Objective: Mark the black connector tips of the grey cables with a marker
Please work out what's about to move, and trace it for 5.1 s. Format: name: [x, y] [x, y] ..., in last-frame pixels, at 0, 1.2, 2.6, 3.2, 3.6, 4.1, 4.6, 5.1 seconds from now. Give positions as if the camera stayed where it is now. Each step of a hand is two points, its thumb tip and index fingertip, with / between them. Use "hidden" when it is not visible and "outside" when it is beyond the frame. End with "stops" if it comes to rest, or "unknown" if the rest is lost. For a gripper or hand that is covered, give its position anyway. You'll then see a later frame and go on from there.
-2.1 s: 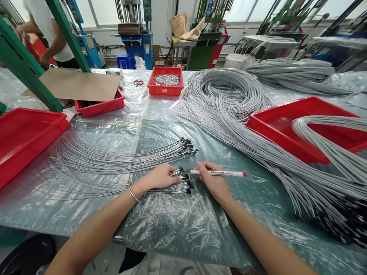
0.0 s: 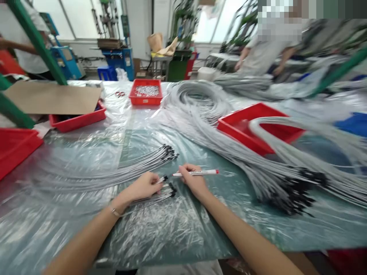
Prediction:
white marker with red end: [197, 173] [196, 168] [195, 170] [195, 174] [200, 178] [193, 180] [194, 178] [210, 174]
small bunch of black-tipped grey cables: [160, 181] hidden [155, 171] [155, 177] [159, 176] [161, 177] [162, 176] [156, 174]
right hand: [179, 166]/[179, 175] [192, 155]/[178, 156] [187, 158]/[176, 161] [188, 159]/[177, 163] [178, 167]/[179, 173] [171, 176]/[176, 184] [173, 175]/[177, 185] [189, 162]/[187, 169]

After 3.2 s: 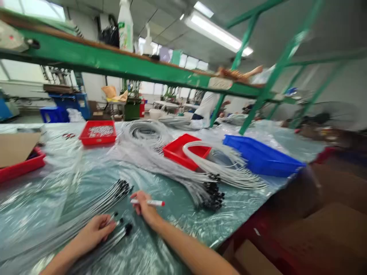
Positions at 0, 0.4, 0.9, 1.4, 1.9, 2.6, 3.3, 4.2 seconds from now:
white marker with red end: [149, 202] [152, 205] [148, 209] [148, 207] [159, 198] [148, 199] [145, 205] [150, 200]
small bunch of black-tipped grey cables: [111, 220] [116, 218] [118, 217] [118, 216] [111, 216] [120, 221] stops
left hand: [121, 218]/[111, 228] [123, 221]/[117, 230] [123, 221]/[114, 230] [124, 220]/[113, 229] [113, 214]/[120, 224] [123, 218]/[116, 231] [124, 217]/[117, 231] [122, 220]/[116, 232]
right hand: [140, 189]/[133, 196] [133, 201]/[136, 207] [128, 212]/[135, 221] [129, 211]/[135, 221] [142, 192]/[142, 199] [130, 200]/[134, 208] [128, 208]/[135, 216] [133, 201]/[137, 212]

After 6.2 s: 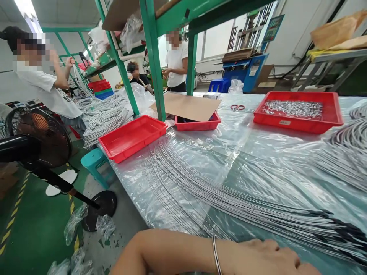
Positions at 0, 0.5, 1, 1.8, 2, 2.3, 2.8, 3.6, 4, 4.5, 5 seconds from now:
bunch of black-tipped grey cables: hidden hidden hidden [286, 207] [293, 212] [302, 210] [314, 236] outside [355, 268] [344, 265] [346, 267]

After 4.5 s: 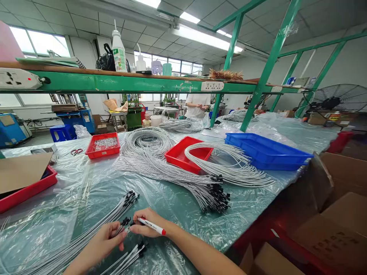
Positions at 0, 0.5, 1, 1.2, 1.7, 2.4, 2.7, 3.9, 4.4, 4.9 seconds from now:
white marker with red end: [151, 225] [152, 227] [151, 229] [152, 229] [156, 234] [159, 212] [158, 216] [155, 219] [154, 216] [154, 215]
bunch of black-tipped grey cables: [120, 228] [121, 227] [121, 231] [124, 231] [124, 235] [126, 228] stops
left hand: [129, 231]/[121, 238] [127, 231]/[120, 238] [130, 235]/[122, 239] [130, 235]/[121, 242] [127, 238]/[119, 248] [132, 230]/[122, 243] [132, 228]/[128, 241] [132, 231]/[125, 243] stops
right hand: [132, 232]/[137, 227] [132, 232]/[136, 228] [132, 237]/[138, 231] [133, 235]/[141, 232] [133, 237]/[143, 236] [143, 210]/[145, 220] [141, 214]/[142, 226] [137, 223]/[145, 230] stops

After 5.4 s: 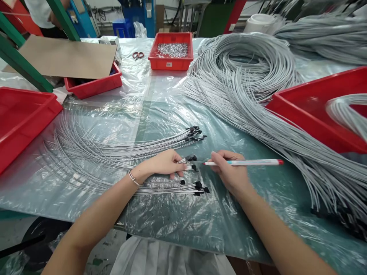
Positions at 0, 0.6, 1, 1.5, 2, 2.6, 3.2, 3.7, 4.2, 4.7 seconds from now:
white marker with red end: [244, 163] [242, 164] [224, 167] [223, 168] [230, 162] [242, 157] [244, 167] [247, 168] [215, 170] [221, 174]
bunch of black-tipped grey cables: [183, 161] [182, 158] [183, 161] [183, 159] [183, 159] [177, 154] [183, 159] [186, 159] [187, 152] [187, 154]
left hand: [191, 168]/[179, 174] [192, 166]/[181, 168] [190, 168]/[179, 169] [189, 167]/[180, 170] [189, 166]/[179, 170] [189, 158]/[182, 164] [193, 166]/[182, 168] [193, 160]/[181, 166] [198, 157]/[181, 159] [196, 160]/[182, 163]
right hand: [211, 153]/[214, 166] [211, 152]/[209, 164] [196, 158]/[203, 169] [195, 160]/[202, 170] [200, 156]/[206, 168] [218, 145]/[213, 156] [212, 152]/[210, 160] [222, 145]/[206, 147] [200, 155]/[197, 152] [198, 157]/[195, 154]

